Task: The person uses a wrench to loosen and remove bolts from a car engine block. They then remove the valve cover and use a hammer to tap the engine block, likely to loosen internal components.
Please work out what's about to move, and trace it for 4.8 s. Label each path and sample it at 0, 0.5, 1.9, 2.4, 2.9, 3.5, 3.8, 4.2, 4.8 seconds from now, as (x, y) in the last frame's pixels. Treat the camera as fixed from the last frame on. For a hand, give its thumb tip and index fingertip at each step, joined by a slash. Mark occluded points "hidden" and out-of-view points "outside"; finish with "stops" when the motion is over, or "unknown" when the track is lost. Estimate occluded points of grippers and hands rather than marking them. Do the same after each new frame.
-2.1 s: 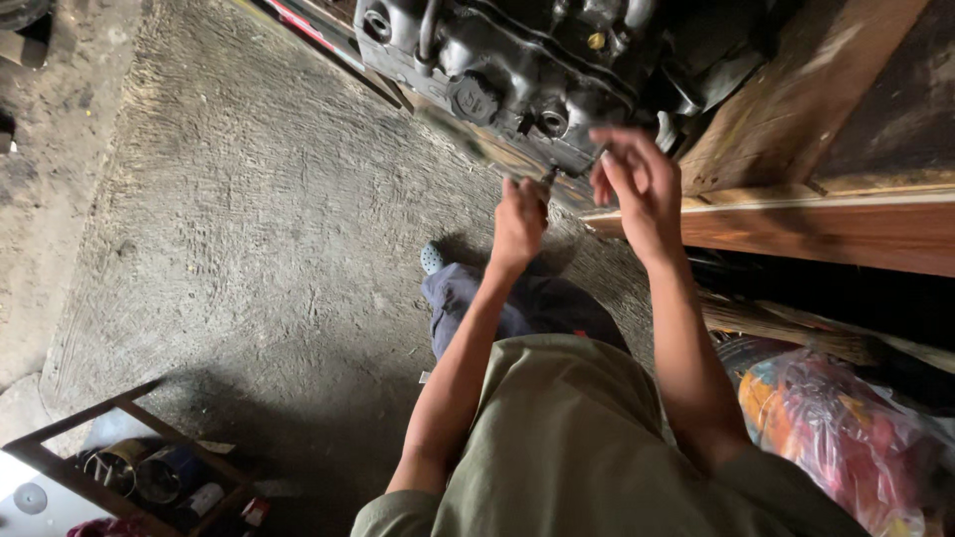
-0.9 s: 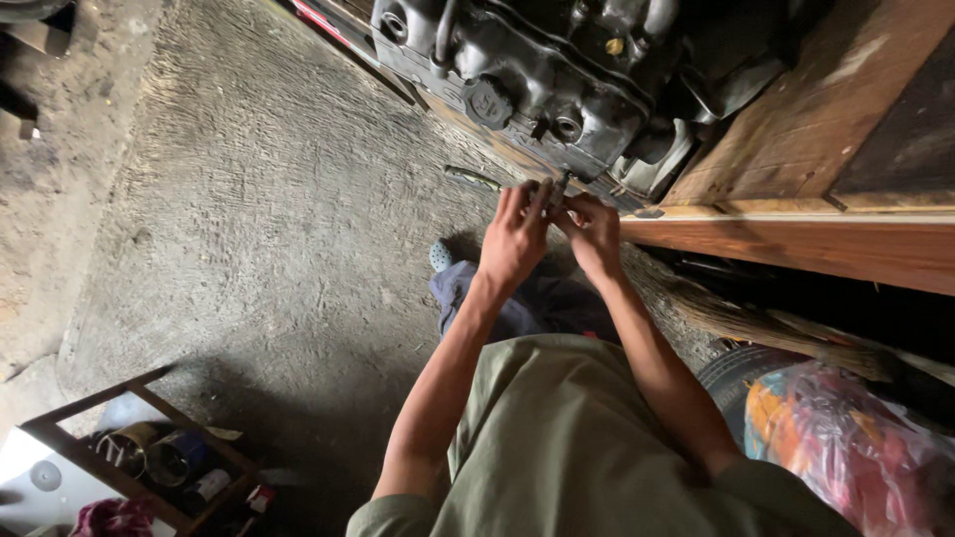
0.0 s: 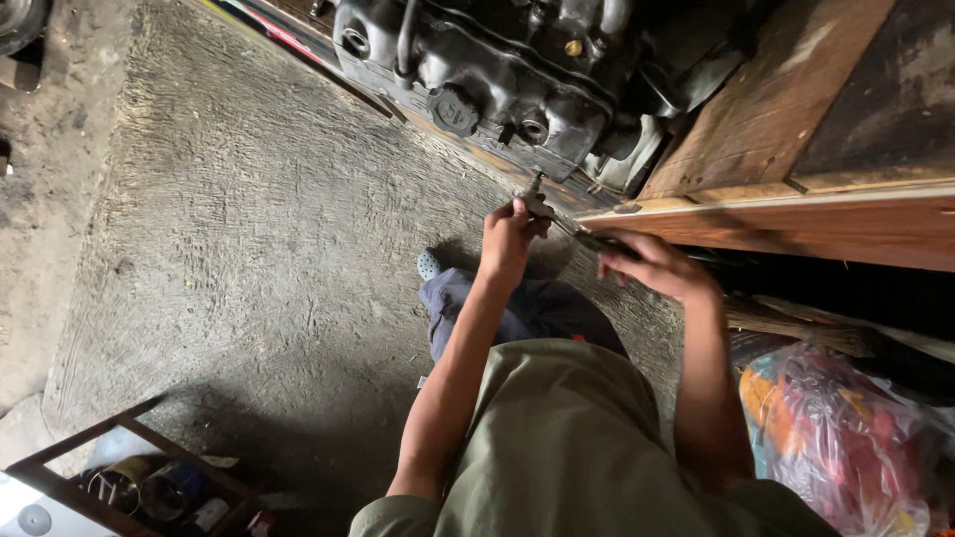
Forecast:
ratchet wrench with green-black handle: (576, 233) (583, 208) (485, 198) (532, 204) (576, 233) (578, 212) (544, 185) (489, 200) (495, 196)
left hand: (519, 197)/(539, 204) (549, 213)/(525, 198) (508, 204)/(502, 210) (532, 216)/(522, 199) (515, 200)/(534, 207) (548, 220)/(521, 213) (547, 220)/(529, 218) (510, 202)/(530, 228) (516, 202)/(514, 235)
right hand: (603, 256)/(592, 239) (600, 201)/(605, 184) (524, 211)/(526, 209) (555, 202)/(547, 206) (606, 261)/(595, 242) (606, 180)/(594, 196) (645, 170)/(608, 179) (618, 214)/(604, 216) (532, 212)/(536, 216)

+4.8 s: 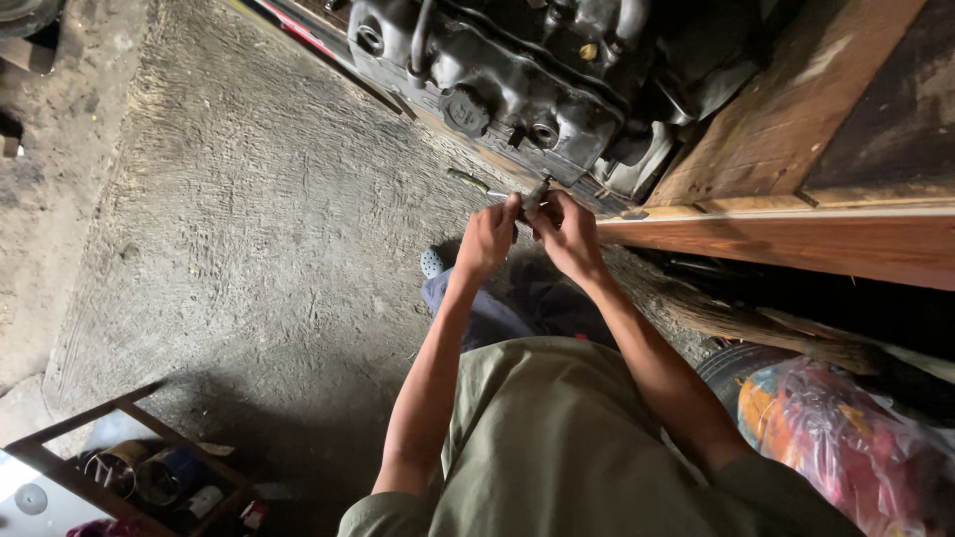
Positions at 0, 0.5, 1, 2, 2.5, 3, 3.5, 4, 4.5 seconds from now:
ratchet wrench with green-black handle: (492, 192) (511, 205) (555, 231) (482, 179) (489, 199) (528, 208) (536, 213) (563, 223) (543, 174)
left hand: (512, 198)/(511, 231) (513, 222)/(516, 193) (530, 214)/(536, 205) (514, 203)/(524, 209) (506, 198)/(519, 224) (518, 225)/(515, 195) (537, 212)/(528, 203) (503, 191)/(529, 204) (555, 208)/(535, 200)
right hand: (529, 208)/(533, 212) (533, 218)/(535, 215) (568, 233)/(559, 227) (601, 187)/(582, 160) (523, 229)/(521, 205) (529, 222)/(530, 213) (596, 206)/(580, 202) (591, 269)/(573, 221) (542, 158)/(538, 149)

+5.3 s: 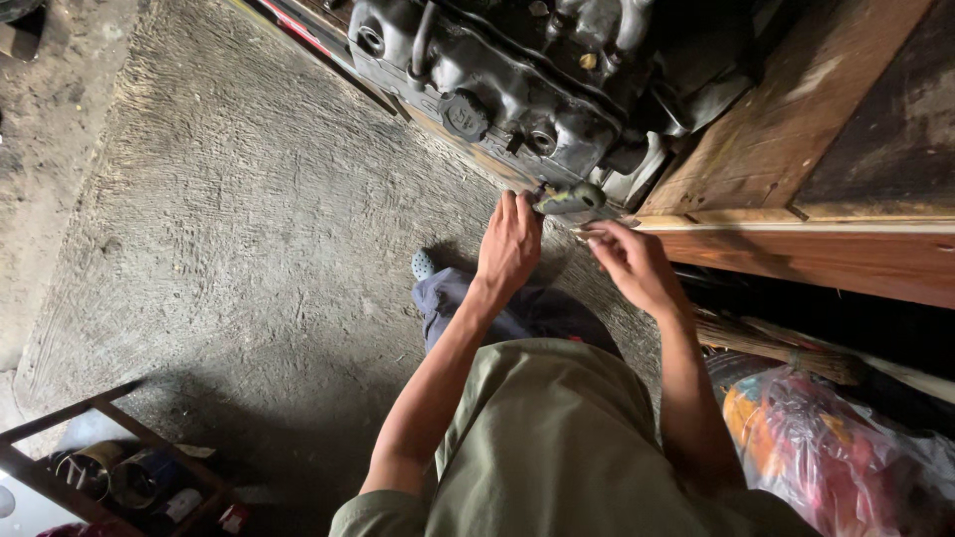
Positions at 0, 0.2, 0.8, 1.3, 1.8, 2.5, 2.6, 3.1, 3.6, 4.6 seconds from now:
ratchet wrench with green-black handle: (564, 200) (575, 218) (501, 205) (498, 202) (535, 211) (580, 244) (590, 236) (533, 176) (513, 212) (535, 217)
left hand: (540, 218)/(527, 200) (542, 223)/(532, 197) (512, 191)/(527, 216) (503, 189)/(519, 233) (521, 227)/(516, 193) (525, 211)/(536, 218) (521, 209)/(537, 206) (543, 222)/(525, 209) (512, 198)/(530, 228) (534, 227)/(526, 202)
right hand: (593, 245)/(588, 230) (582, 248)/(586, 234) (578, 248)/(579, 235) (525, 222)/(528, 207) (526, 216)/(533, 205) (613, 273)/(590, 247) (624, 272)/(607, 233) (552, 187)/(545, 147) (566, 228)/(562, 216) (548, 219)/(548, 220)

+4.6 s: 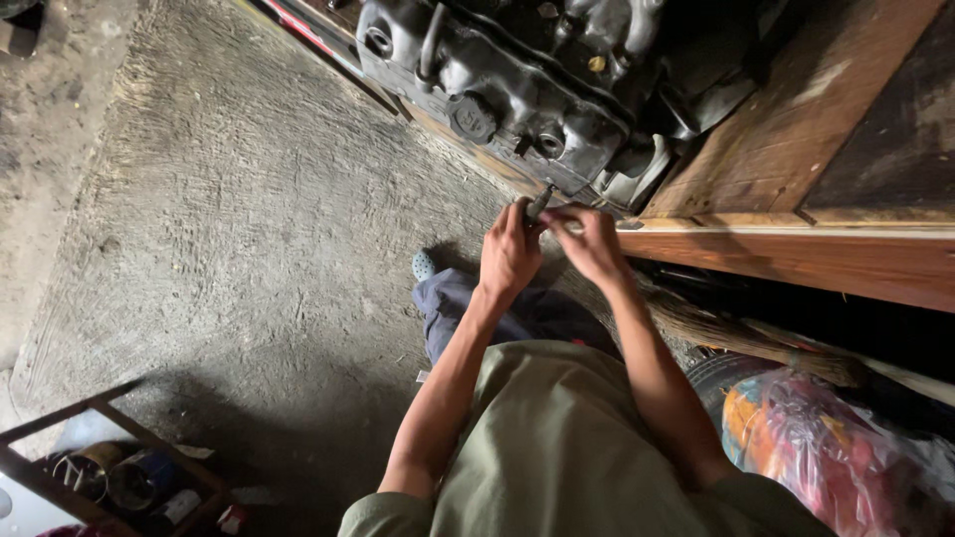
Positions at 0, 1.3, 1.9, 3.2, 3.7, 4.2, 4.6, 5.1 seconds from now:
ratchet wrench with green-black handle: (537, 213) (490, 189) (507, 209) (581, 234) (521, 168) (482, 178) (479, 181) (449, 230)
left hand: (536, 224)/(529, 199) (517, 193)/(535, 215) (508, 202)/(533, 232) (525, 205)/(539, 209) (529, 207)/(513, 205) (533, 209)/(517, 210) (528, 192)/(536, 209) (465, 231)/(475, 249)
right hand: (550, 216)/(550, 217) (600, 173)/(585, 163) (528, 230)/(535, 216) (574, 254)/(565, 229) (532, 180)/(525, 159) (594, 226)/(577, 230) (561, 215)/(548, 211) (565, 196)/(551, 199)

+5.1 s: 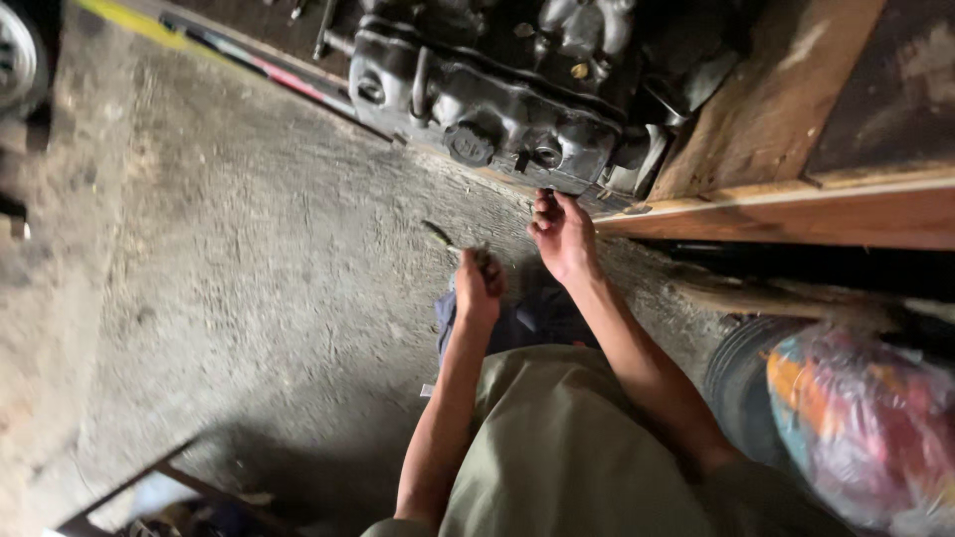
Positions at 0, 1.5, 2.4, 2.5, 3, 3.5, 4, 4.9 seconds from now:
ratchet wrench with green-black handle: (454, 248) (307, 113) (330, 88) (327, 91) (328, 102) (308, 138) (224, 113) (249, 21)
gray metal valve cover: (485, 122) (485, 122) (470, 123) (471, 123) (477, 119) (459, 129) stops
left hand: (469, 245)/(482, 261) (308, 113)/(327, 115) (333, 87)/(342, 93) (336, 90)/(343, 96) (335, 102)/(345, 101) (315, 143)/(327, 150) (177, 116)/(193, 121) (167, 8)/outside
right hand: (559, 192)/(546, 198) (515, 202)/(507, 213) (564, 177)/(511, 196) (570, 176)/(515, 196) (574, 179)/(513, 197) (531, 156)/(475, 212) (338, 140)/(310, 173) (204, 4)/(203, 11)

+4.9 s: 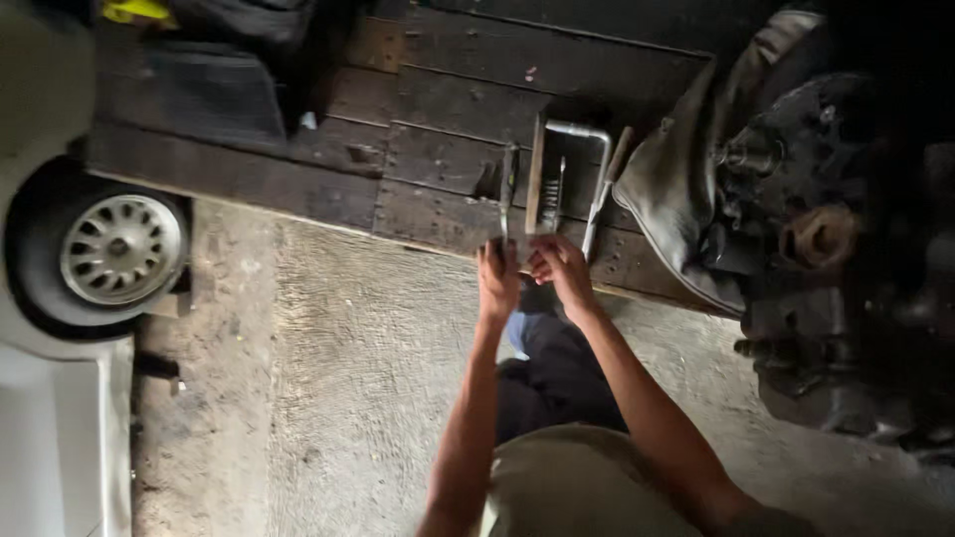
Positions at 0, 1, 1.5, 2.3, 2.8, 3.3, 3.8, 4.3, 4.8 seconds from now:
ratchet wrench with green-black handle: (506, 201) (544, 203) (540, 193) (524, 141) stops
gray metal valve cover: (873, 410) (873, 410) (873, 410) (873, 410) (873, 410) (873, 410) (881, 342) (888, 339) (860, 373)
left hand: (514, 258)/(512, 239) (502, 227)/(518, 204) (490, 226)/(505, 206) (550, 300)/(565, 299) (678, 389)/(692, 384) (736, 333)/(712, 304) (801, 321)/(735, 290) (811, 311)/(741, 281) (814, 365)/(759, 312)
right hand: (544, 245)/(534, 246) (521, 211)/(528, 201) (515, 221)/(525, 199) (620, 344)/(623, 319) (814, 471)/(808, 447) outside outside outside outside

